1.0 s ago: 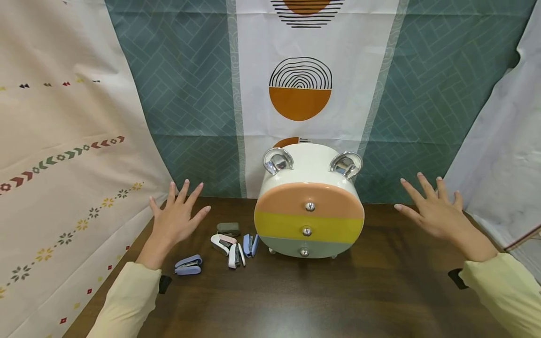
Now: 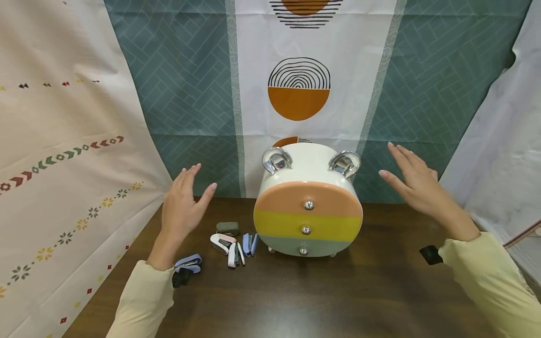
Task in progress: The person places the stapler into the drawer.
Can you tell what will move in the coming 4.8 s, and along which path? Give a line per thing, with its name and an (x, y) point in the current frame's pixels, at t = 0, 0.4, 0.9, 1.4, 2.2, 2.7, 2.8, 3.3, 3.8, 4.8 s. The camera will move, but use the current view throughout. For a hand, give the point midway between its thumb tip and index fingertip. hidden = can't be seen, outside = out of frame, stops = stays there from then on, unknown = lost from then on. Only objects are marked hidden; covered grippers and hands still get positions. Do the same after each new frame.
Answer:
orange drawer with silver knob: (309, 200) (309, 200) (309, 200) (309, 200) (309, 200) (309, 200) (309, 200) (309, 200) (309, 200) (310, 212)
left hand: (204, 175) (218, 179) (247, 190) (280, 204) (306, 210) (306, 208) (307, 207) (307, 208) (305, 209) (307, 227)
right hand: (385, 158) (369, 152) (353, 153) (347, 153) stops

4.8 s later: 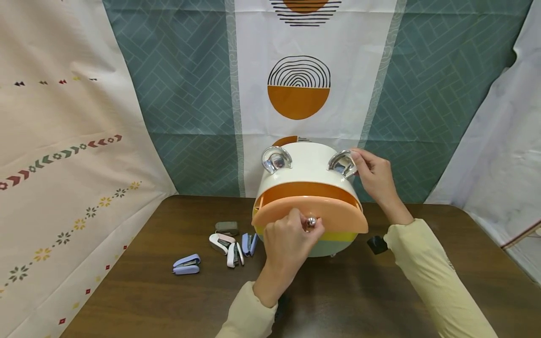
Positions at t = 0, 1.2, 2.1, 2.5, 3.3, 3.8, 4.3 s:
orange drawer with silver knob: (310, 212) (313, 238) (315, 254) stops
left hand: (307, 227) (309, 257) (313, 274) (314, 277) (300, 284) (259, 277) (223, 255)

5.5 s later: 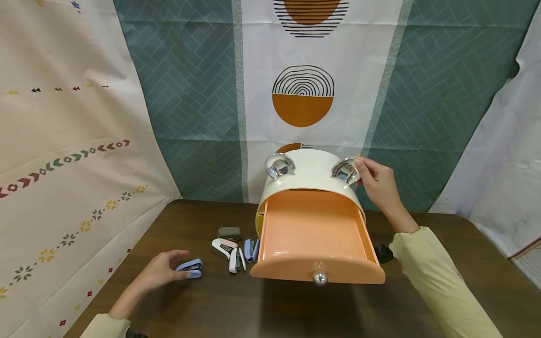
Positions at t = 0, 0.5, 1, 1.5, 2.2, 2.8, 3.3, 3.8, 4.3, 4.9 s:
lavender-blue mini stapler: (189, 269) (190, 269) (190, 269) (190, 259) (204, 243) (221, 228) (236, 215) (269, 212) (291, 214) (295, 219)
left hand: (188, 265) (188, 270) (189, 271) (190, 261) (204, 242) (221, 227) (236, 216) (268, 212) (292, 215) (299, 218)

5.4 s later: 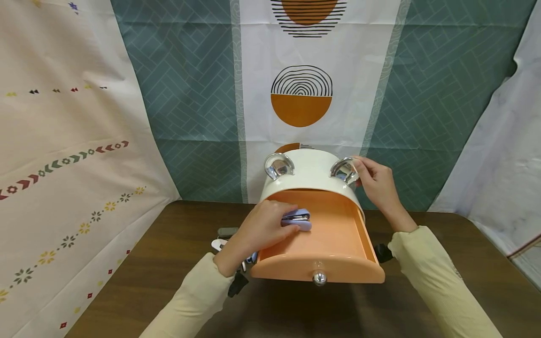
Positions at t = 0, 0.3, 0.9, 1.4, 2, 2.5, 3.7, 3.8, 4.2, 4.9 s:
pink and white mini stapler: (220, 246) (220, 246) (220, 246) (220, 246) (220, 246) (225, 247) (219, 244) (218, 243) (217, 231) (236, 217)
left hand: (298, 218) (281, 212) (235, 227) (222, 244) (221, 244) (222, 249) (217, 247) (216, 245) (216, 233) (235, 218)

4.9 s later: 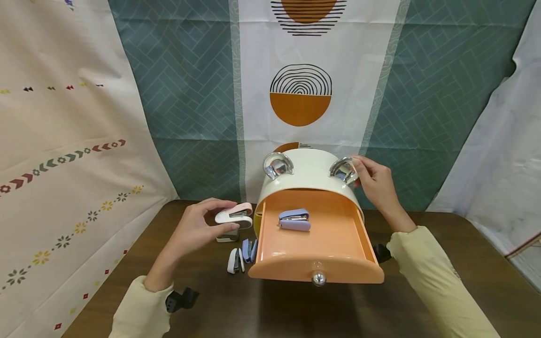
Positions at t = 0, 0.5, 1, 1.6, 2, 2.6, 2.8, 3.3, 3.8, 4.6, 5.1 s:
pink and white mini stapler: (234, 217) (270, 225) (287, 235) (289, 238) stops
left hand: (234, 218) (269, 227) (287, 235) (290, 240) (289, 243) (267, 227) (250, 223) (222, 223) (221, 225) (221, 232) (221, 231)

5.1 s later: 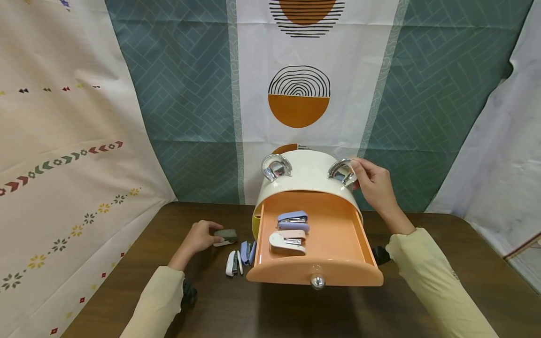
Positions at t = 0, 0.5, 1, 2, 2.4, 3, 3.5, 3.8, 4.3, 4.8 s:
olive green mini stapler: (225, 237) (221, 224) (220, 210) (267, 208) (300, 219) (327, 233) (328, 241) stops
left hand: (219, 234) (215, 222) (215, 208) (260, 207) (291, 216) (319, 229) (322, 236) (321, 237) (298, 223) (252, 224)

